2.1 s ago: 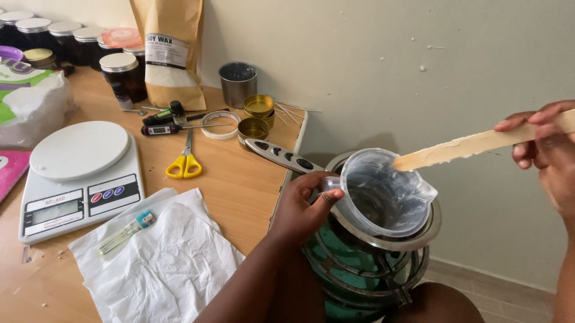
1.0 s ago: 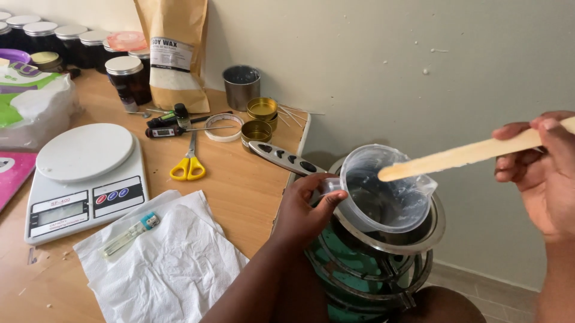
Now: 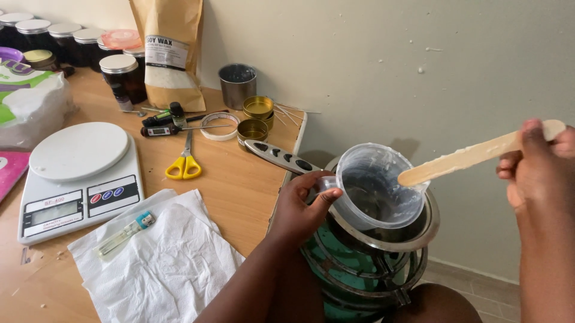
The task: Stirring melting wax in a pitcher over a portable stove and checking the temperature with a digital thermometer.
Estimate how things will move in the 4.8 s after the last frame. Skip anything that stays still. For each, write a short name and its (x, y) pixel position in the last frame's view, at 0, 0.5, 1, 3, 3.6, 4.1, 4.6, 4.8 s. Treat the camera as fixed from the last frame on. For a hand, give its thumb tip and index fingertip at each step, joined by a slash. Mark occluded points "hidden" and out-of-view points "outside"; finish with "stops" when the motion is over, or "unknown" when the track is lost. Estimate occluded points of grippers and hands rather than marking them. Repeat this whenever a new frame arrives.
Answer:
flat wooden stirring stick: (482, 153) (431, 167) (485, 154) hidden (424, 174) (489, 161) (432, 172) (463, 164)
right hand: (532, 123)/(533, 131) (467, 133)/(463, 150) (530, 132)/(524, 140) unknown

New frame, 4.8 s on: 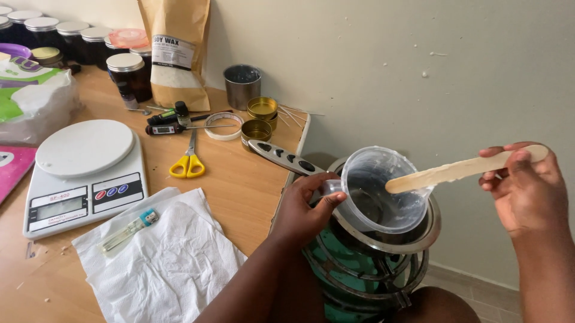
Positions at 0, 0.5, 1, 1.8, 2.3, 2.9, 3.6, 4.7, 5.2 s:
flat wooden stirring stick: (467, 169) (470, 177) (447, 171) (511, 180) (509, 180) (506, 180) (495, 178) (385, 145) (398, 175)
right hand: (517, 144)/(511, 151) (536, 145)/(520, 158) (488, 141)/(487, 149) outside/(574, 157) unknown

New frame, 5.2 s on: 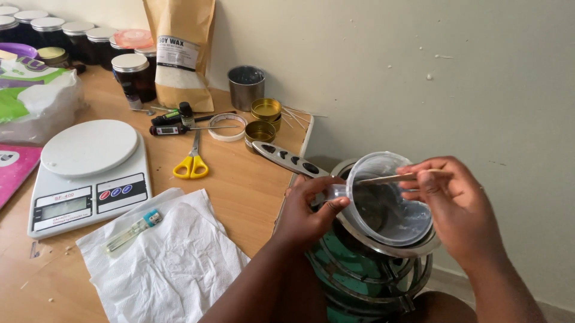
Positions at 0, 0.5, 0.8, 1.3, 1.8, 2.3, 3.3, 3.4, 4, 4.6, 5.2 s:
flat wooden stirring stick: (402, 178) (419, 212) (426, 181) (482, 154) (479, 158) (476, 163) (410, 204) (401, 193) (415, 201) (423, 199) (433, 199)
right hand: (423, 173)/(412, 176) (444, 199)/(424, 199) (456, 163)/(442, 173) (528, 129)/(519, 138) unknown

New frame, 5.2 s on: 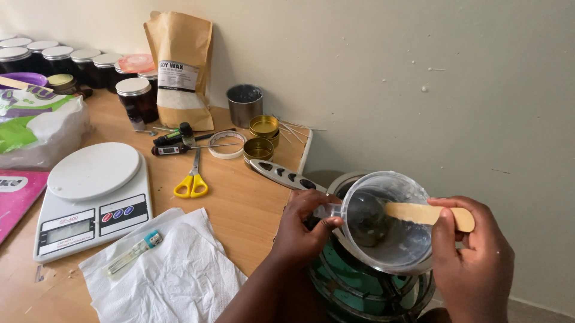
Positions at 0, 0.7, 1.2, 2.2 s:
flat wooden stirring stick: (427, 214) (404, 213) (422, 213) (402, 227)
right hand: (443, 213)/(435, 206) (428, 211)/(419, 203) (446, 212)/(437, 206) (427, 217)/(418, 212)

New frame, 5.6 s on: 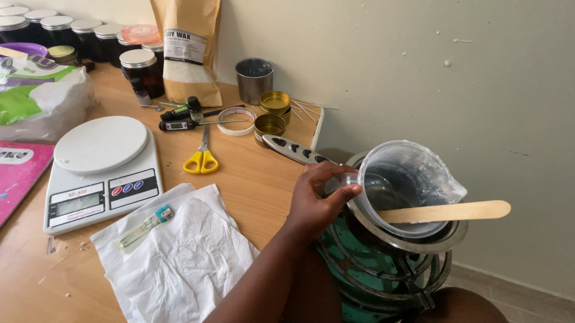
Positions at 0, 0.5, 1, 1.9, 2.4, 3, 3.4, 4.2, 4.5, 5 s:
flat wooden stirring stick: (444, 213) (444, 213) (444, 213) (441, 208) (431, 187) (429, 188) (434, 189) (421, 197) (458, 189) (445, 191)

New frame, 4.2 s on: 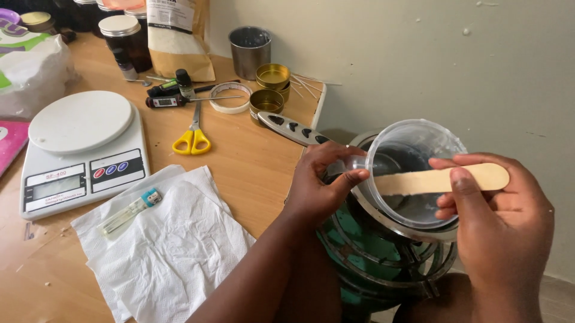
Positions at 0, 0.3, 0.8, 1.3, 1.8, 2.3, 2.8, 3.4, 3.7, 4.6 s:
clear plastic pitcher: (416, 173) (420, 174) (420, 175) (419, 176) (409, 163) (412, 167) (419, 169) (421, 175) stops
flat wooden stirring stick: (438, 181) (484, 171) (468, 175) (454, 183) (457, 183) (441, 182) (427, 175) (434, 176) (474, 171) hidden
right hand: (461, 170)/(459, 164) (510, 166)/(505, 163) (488, 168)/(479, 163) (477, 169)/(470, 166) (482, 167)/(483, 160) (453, 169)/(451, 162) (439, 172)/(432, 164) (452, 173)/(443, 166) (508, 154)/(507, 160) unknown

